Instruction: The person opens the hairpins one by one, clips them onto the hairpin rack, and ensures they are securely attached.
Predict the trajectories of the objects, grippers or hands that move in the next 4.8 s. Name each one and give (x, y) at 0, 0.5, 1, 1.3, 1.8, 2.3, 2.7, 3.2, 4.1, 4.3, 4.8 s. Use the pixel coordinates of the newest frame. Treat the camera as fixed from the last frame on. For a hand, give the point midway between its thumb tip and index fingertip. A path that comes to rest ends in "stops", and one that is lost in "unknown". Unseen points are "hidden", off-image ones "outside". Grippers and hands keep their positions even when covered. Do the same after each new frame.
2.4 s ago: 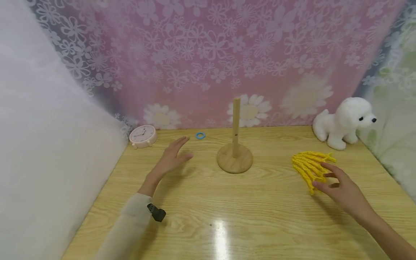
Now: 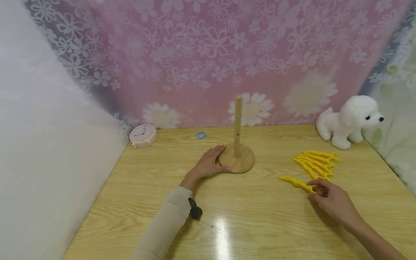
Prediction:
yellow hair clip: (298, 184) (289, 172) (272, 157) (264, 154) (253, 151) (242, 151) (239, 152) stops
right hand: (310, 188) (299, 176) (283, 161) (277, 157) (265, 151) (255, 150) (251, 152) (251, 153) (249, 153) (250, 153) (267, 153)

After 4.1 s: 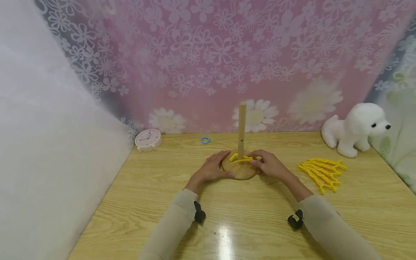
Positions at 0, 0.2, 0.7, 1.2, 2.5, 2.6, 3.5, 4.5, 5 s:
yellow hair clip: (314, 178) (314, 178) (314, 178) hidden (307, 178) (305, 180) (304, 184) (295, 176) (281, 163)
right hand: (253, 158) (254, 158) (271, 159) (302, 169) (320, 186) (318, 186) (318, 187) (306, 179) (292, 164)

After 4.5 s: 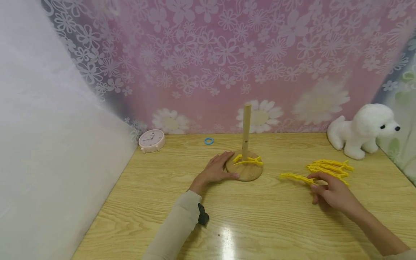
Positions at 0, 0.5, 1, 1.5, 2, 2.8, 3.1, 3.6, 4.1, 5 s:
yellow hair clip: (300, 178) (286, 164) (272, 159) (262, 153) (250, 154) (248, 158) stops
right hand: (311, 181) (297, 166) (285, 159) (277, 152) (265, 152) (260, 155) (259, 156) (258, 156) (262, 157) (301, 161)

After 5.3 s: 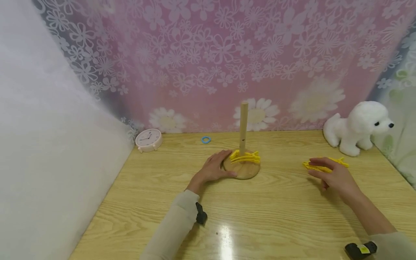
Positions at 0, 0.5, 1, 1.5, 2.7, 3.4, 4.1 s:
yellow hair clip: (325, 175) (325, 175) (316, 176) (317, 177) (316, 183) (311, 172) (297, 152)
right hand: (312, 165) (328, 174) (322, 176) (329, 180) (327, 184) (324, 176) (309, 155)

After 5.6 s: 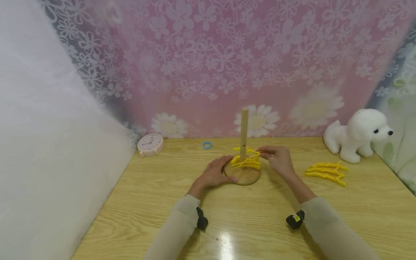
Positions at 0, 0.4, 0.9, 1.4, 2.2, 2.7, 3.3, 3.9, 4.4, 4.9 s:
right hand: (263, 151) (260, 153) (259, 154) (257, 156) (264, 157) (289, 161) (325, 173) (338, 178) (336, 184) (338, 184)

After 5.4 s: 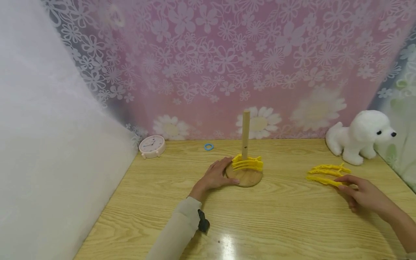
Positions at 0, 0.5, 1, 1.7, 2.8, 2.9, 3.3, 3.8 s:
yellow hair clip: (326, 181) (322, 174) (308, 166) (272, 154) (246, 154) stops
right hand: (339, 183) (335, 175) (323, 166) (287, 155) (258, 153) stops

